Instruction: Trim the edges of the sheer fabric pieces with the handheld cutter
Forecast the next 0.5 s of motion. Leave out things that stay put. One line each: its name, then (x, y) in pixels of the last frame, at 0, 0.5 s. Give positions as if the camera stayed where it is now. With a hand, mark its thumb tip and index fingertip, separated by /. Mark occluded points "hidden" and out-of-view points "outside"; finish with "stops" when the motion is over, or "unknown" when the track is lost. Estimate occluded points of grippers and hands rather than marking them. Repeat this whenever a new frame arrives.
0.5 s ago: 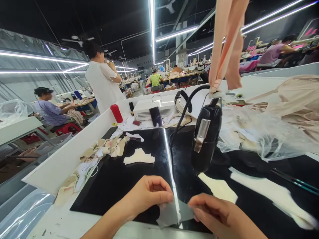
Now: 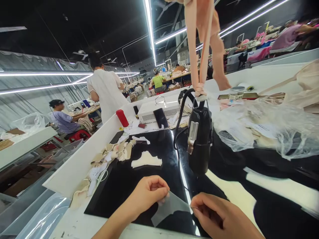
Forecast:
left hand: (174, 190)/(168, 193) (169, 186)/(170, 185)

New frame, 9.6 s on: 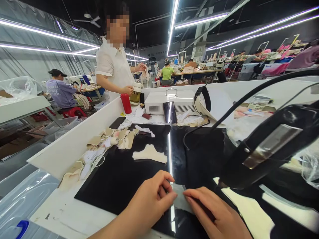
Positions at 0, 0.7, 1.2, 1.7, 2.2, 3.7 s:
left hand: (175, 195)/(175, 186) (170, 195)/(168, 197) (170, 197)/(168, 198) (169, 196)/(168, 198) (170, 192)/(168, 198) (180, 203)/(184, 199)

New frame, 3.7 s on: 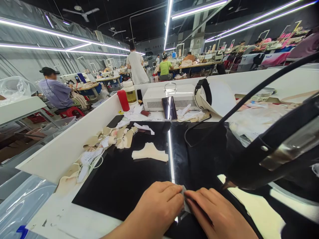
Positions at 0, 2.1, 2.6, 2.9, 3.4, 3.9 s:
sheer translucent fabric piece: (184, 202) (191, 201) stops
black handheld cutter: (279, 147) (277, 142) (228, 147) (223, 145) (220, 143) (214, 143)
left hand: (183, 202)/(186, 198) (197, 217)/(182, 200) stops
right hand: (195, 200)/(187, 196) (248, 151)/(246, 130) (197, 156)/(208, 138) (193, 154)/(207, 139) (192, 149)/(205, 138) (187, 148)/(199, 137)

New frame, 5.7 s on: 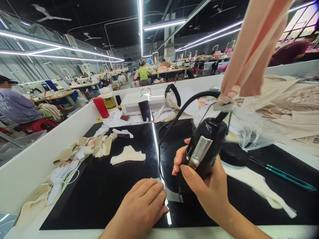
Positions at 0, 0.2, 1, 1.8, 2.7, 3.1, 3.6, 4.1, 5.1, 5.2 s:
sheer translucent fabric piece: (167, 193) (156, 183) (156, 183) (160, 192) (150, 196) (155, 198) (151, 200) (151, 201) (148, 203) (148, 203)
black handheld cutter: (202, 151) (202, 152) (215, 155) (199, 161) (163, 154) (157, 154) (155, 155) (153, 156) stops
left hand: (169, 206)/(168, 194) (185, 216)/(180, 196) (182, 214)/(181, 199) (157, 209)/(155, 191) (142, 207)/(142, 198) (143, 207)/(143, 202) (139, 203)/(142, 205) (138, 205)/(143, 206) (138, 218)/(142, 209) (139, 219)/(143, 210)
right hand: (177, 162)/(188, 151) (177, 161)/(189, 150) (184, 162)/(193, 149) (177, 169)/(183, 151) (143, 171)/(151, 152) (135, 168)/(147, 151) (134, 170)/(143, 152) (130, 172)/(140, 154) (130, 174)/(140, 157) (129, 174)/(140, 156)

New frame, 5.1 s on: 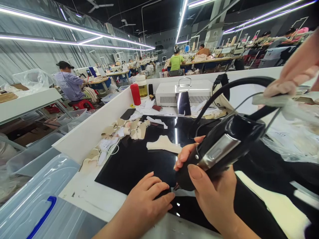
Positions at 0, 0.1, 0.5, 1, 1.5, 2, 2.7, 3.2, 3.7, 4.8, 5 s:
sheer translucent fabric piece: (182, 193) (183, 193) (182, 193) (175, 188) (178, 191) (192, 189) (196, 188) (196, 188) (194, 187) (188, 190) (186, 191)
black handheld cutter: (220, 150) (217, 150) (218, 151) (221, 150) (213, 152) (255, 139) (244, 136) (241, 136) (254, 136) (235, 149) (228, 150)
left hand: (172, 202)/(175, 196) (174, 203)/(176, 197) (172, 203)/(176, 197) (168, 194)/(172, 192) (168, 195)/(172, 190) (172, 187)/(175, 185) (184, 194)/(188, 186) (184, 195)/(188, 186) (183, 197)/(191, 181) (180, 211)/(193, 177) (180, 211)/(194, 176)
right hand: (186, 161)/(197, 147) (185, 161)/(196, 146) (187, 160)/(196, 145) (189, 159)/(197, 143) (184, 160)/(192, 146) (209, 151)/(225, 130) (208, 143)/(223, 130) (207, 141)/(220, 130) (215, 140)/(229, 129) (199, 155)/(208, 140) (194, 158)/(203, 142)

